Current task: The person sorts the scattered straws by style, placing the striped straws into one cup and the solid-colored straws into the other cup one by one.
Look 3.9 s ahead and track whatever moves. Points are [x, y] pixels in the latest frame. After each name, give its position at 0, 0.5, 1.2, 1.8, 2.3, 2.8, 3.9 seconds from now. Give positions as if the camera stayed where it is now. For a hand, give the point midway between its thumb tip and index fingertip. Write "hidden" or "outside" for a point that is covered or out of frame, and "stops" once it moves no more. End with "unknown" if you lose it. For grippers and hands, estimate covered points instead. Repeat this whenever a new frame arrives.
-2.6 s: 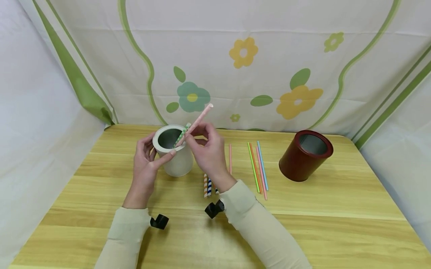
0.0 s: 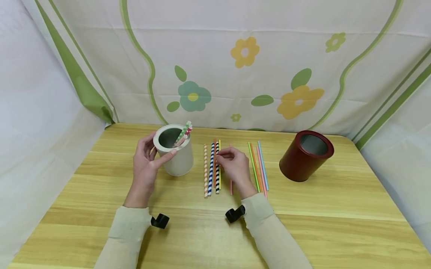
black and white striped straw: [218, 169] [218, 169] [219, 168] [219, 169] [219, 167] [222, 159] hidden
solid yellow straw: [220, 167] [220, 167] [224, 171] [225, 176] stops
right hand: [217, 155] [217, 159] [218, 161] [217, 165] [217, 162] [222, 154] unknown

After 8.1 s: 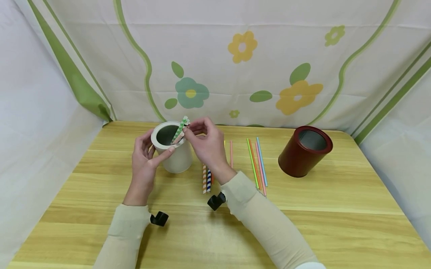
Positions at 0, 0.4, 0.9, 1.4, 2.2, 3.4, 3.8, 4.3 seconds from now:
blue and white striped straw: [209, 179] [209, 179] [209, 179] [209, 167] [209, 165] [211, 161] [215, 153] hidden
right hand: [187, 127] [200, 133] [206, 149] [209, 154] [210, 155] [211, 149] [220, 140] unknown

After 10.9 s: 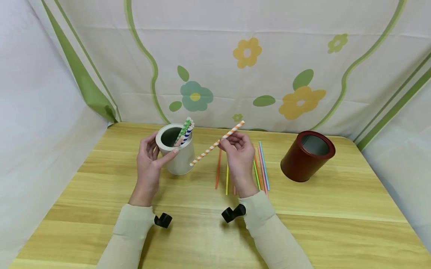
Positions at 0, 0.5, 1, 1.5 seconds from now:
orange and white striped straw: [218, 143] [221, 135] [218, 126] hidden
right hand: [225, 136] [231, 130] [226, 122] unknown

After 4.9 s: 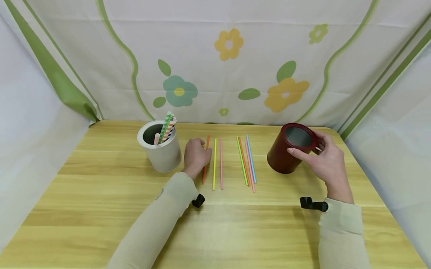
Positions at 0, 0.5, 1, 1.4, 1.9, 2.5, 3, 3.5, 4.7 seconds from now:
solid red-orange straw: [205, 161] [206, 160] [204, 160] [206, 160] [206, 157] [228, 143] [246, 125] [259, 111] [282, 126]
solid yellow straw: [215, 164] [215, 164] [215, 164] [215, 164] [215, 164] [226, 165] [237, 166] stops
solid pink straw: [222, 164] [222, 164] [222, 164] [222, 164] [222, 164] [229, 165] [239, 166] stops
left hand: [208, 147] [206, 151] [204, 150] [204, 151] [207, 144] [226, 130] [243, 113] [254, 100] [283, 124]

